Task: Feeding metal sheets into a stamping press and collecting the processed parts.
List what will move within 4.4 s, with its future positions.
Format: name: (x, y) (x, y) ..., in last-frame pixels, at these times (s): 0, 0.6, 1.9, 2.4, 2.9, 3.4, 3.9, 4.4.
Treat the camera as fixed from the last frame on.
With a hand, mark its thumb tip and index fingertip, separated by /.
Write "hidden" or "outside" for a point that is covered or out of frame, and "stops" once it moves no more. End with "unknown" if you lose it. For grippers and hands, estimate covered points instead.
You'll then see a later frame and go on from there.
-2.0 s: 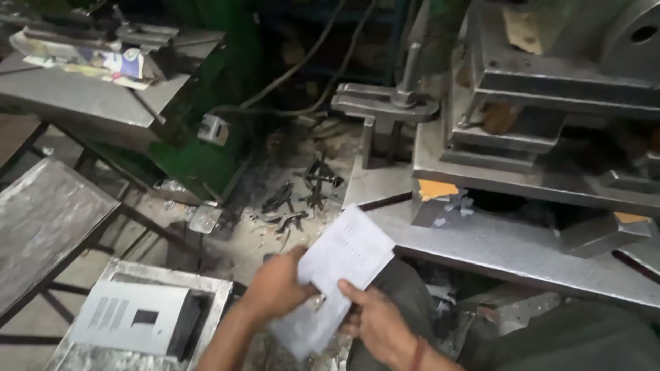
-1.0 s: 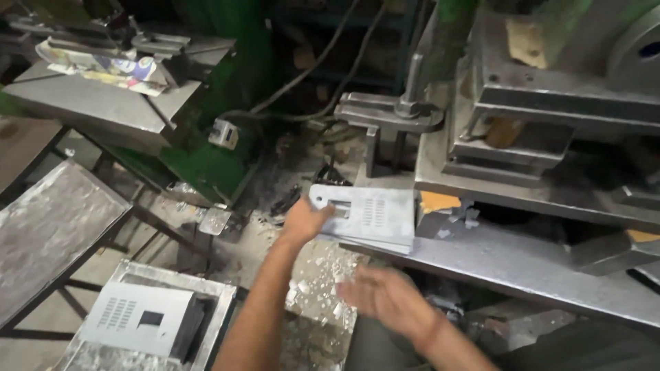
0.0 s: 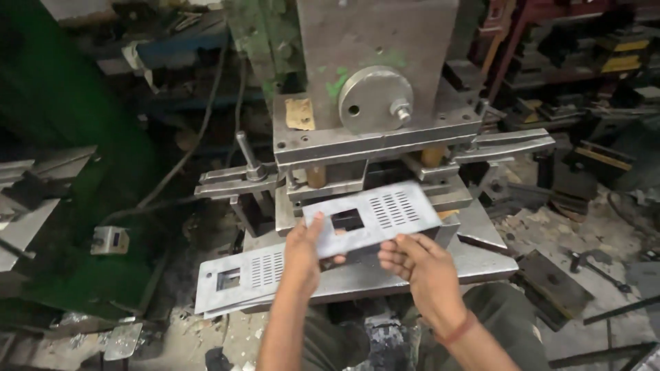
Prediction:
slotted metal plate: (371, 218) (387, 178) hidden hidden (386, 272) (377, 272) stops
slotted metal plate: (243, 276) (243, 276) (247, 276) (213, 280) (192, 342) (370, 243) (383, 176) (382, 169)
left hand: (317, 216)/(327, 217) (336, 234)/(346, 226) (214, 282)/(193, 288) (160, 297)/(164, 290) outside/(157, 356) (322, 263)/(323, 250) (334, 244)/(341, 240) (337, 323)/(344, 314)
right hand: (403, 238)/(393, 238) (403, 189)/(395, 188) (384, 183)/(373, 181) (388, 174)/(376, 166) (410, 292)/(402, 295) (398, 276)/(385, 270) (394, 188)/(385, 181) (398, 181)/(387, 174)

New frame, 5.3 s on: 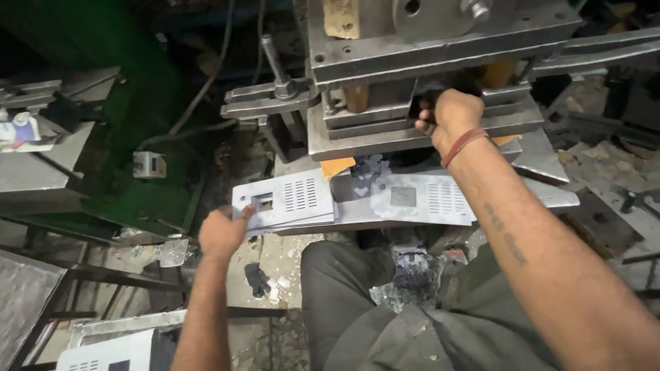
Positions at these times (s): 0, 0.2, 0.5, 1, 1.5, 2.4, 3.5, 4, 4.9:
slotted metal plate: (433, 94) (432, 96) (431, 99) (427, 197) (427, 197) (427, 197) hidden hidden hidden
slotted metal plate: (283, 200) (269, 199) (227, 215) (310, 240) (436, 128) (434, 88) (432, 197) stops
slotted metal plate: hidden hidden (294, 193) (294, 193) (294, 193) (294, 193) (258, 215) (447, 113) (443, 81)
left hand: (248, 209)/(234, 212) (231, 208)/(214, 209) (177, 230)/(174, 222) (257, 268)/(255, 254) (371, 135)/(377, 138) (245, 206)/(224, 198) (202, 235)/(195, 225) (379, 140)/(388, 140) (328, 231)/(333, 223)
right hand: (448, 100)/(432, 100) (447, 97)/(431, 98) (453, 111)/(440, 111) (444, 228)/(437, 242) (465, 140)/(458, 143) (448, 101)/(437, 93) (441, 236)/(434, 247) (471, 138)/(460, 138) (445, 102)/(433, 96)

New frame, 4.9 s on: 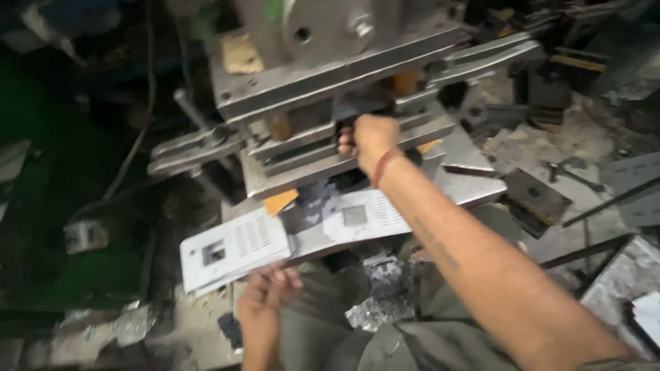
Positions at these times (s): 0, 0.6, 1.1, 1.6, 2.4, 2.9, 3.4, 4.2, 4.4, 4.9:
slotted metal plate: (356, 107) (367, 165) (377, 213) (368, 216) (368, 216) (368, 216) (368, 216) hidden hidden hidden
slotted metal plate: (234, 246) (231, 246) (185, 291) (362, 170) (354, 109) (354, 109) (360, 146) (372, 219) stops
slotted metal plate: hidden hidden (234, 250) (234, 250) (234, 250) (234, 250) (232, 247) (187, 278) (277, 253) (356, 127)
left hand: (278, 274)/(283, 264) (189, 263)/(171, 270) (128, 334)/(125, 321) (309, 193)/(311, 187) (305, 294)/(308, 277) (283, 291)/(283, 275) (199, 264)/(185, 271) (130, 301)/(126, 294) (215, 297)/(197, 284) (308, 184)/(308, 175)
right hand: (362, 126)/(350, 123) (370, 121)/(358, 124) (401, 231)/(393, 234) (395, 194)/(380, 190) (371, 125)/(363, 116) (362, 125)/(348, 124) (362, 115)/(347, 121) (386, 254)/(384, 267) (359, 281)/(350, 267) (370, 143)/(361, 141)

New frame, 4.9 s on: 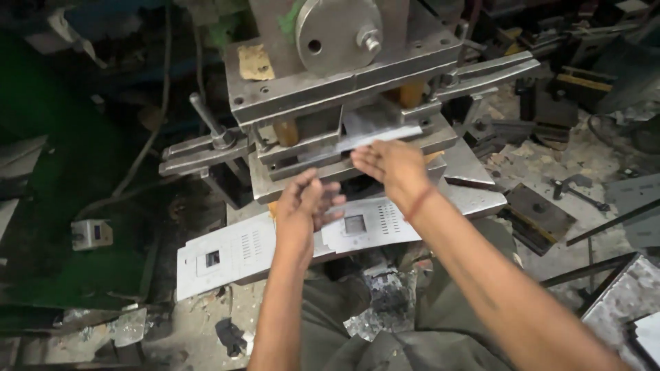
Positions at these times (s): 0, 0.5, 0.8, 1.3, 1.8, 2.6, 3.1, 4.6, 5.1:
slotted metal plate: (363, 132) (361, 113) (361, 116) (367, 162) (372, 211) (374, 220) (374, 220) hidden hidden
slotted metal plate: (229, 253) (229, 253) (229, 253) (205, 257) (176, 310) (367, 132) (365, 113) (373, 221) (373, 221)
slotted metal plate: hidden hidden hidden (258, 237) (258, 237) (258, 237) (258, 237) (255, 264) (362, 150)
left hand: (315, 184)/(314, 176) (317, 279)/(319, 264) (207, 265)/(206, 262) (165, 273)/(153, 279) (126, 340)/(131, 336) (315, 184)/(318, 174) (313, 274)/(317, 258) (192, 297)/(174, 289) (308, 170)/(311, 171)
right hand: (376, 147)/(367, 145) (366, 132)/(354, 129) (365, 131)/(354, 129) (371, 126)/(357, 125) (400, 231)/(391, 232) (385, 139)/(374, 143) (372, 130)/(359, 128) (366, 285)/(355, 274) (389, 156)/(383, 160)

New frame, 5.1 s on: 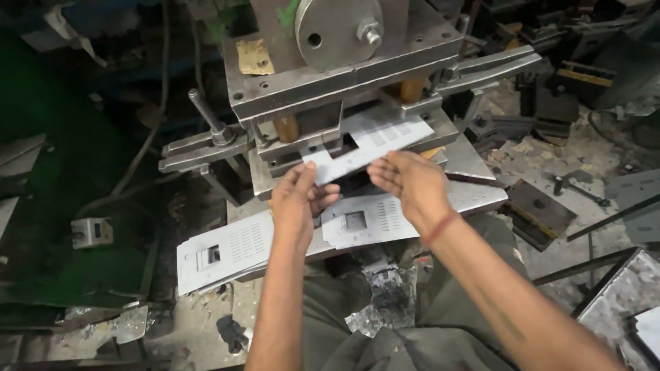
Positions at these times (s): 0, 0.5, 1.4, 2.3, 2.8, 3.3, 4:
slotted metal plate: (366, 144) (374, 105) hidden (376, 217) stops
slotted metal plate: (229, 249) (229, 249) (220, 249) (304, 240) (373, 122) (363, 107) (358, 132)
slotted metal plate: hidden hidden hidden (228, 249) (228, 249) (228, 249) (178, 273)
left hand: (310, 165)/(313, 166) (313, 251)/(316, 238) (185, 263)/(167, 274) (249, 274)/(250, 259) (315, 176)/(322, 172) (272, 264)/(275, 250) (126, 309)/(128, 305)
right hand: (393, 152)/(387, 155) (372, 126)/(363, 126) (377, 120)/(363, 124) (376, 259)/(369, 255) (385, 131)/(374, 134) (373, 127)/(360, 124) (379, 141)/(368, 144)

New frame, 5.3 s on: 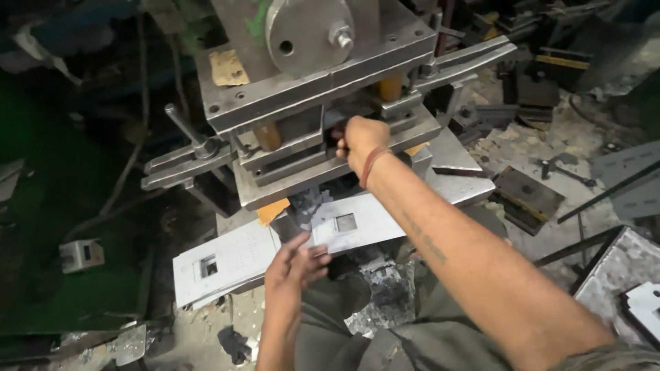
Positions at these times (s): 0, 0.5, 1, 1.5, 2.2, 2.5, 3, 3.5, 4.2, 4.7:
slotted metal plate: (343, 111) (338, 115) (341, 119) (358, 220) (358, 220) (358, 220) (358, 220) (358, 220) hidden hidden
slotted metal plate: (226, 259) (226, 259) (173, 279) (264, 258) (338, 117) (339, 113) (338, 132) (337, 155) (356, 223) (356, 223)
slotted metal plate: hidden hidden (216, 261) (216, 261) (216, 261) (216, 261) (218, 259) (178, 280) (330, 180) (341, 115)
left hand: (302, 250)/(305, 234) (192, 274)/(160, 276) (119, 311)/(124, 306) (216, 303)/(216, 291) (294, 201)/(301, 190) (295, 260)/(299, 245) (198, 272)/(173, 280) (124, 305)/(128, 300) (295, 195)/(300, 189) (293, 257)/(299, 242)
right hand: (353, 127)/(343, 128) (352, 128)/(339, 131) (349, 129)/(337, 131) (374, 245)/(372, 258) (352, 131)/(346, 128) (349, 132)/(336, 130) (347, 126)/(334, 130) (366, 166)/(371, 182) (378, 184)/(367, 184) (353, 126)/(344, 120)

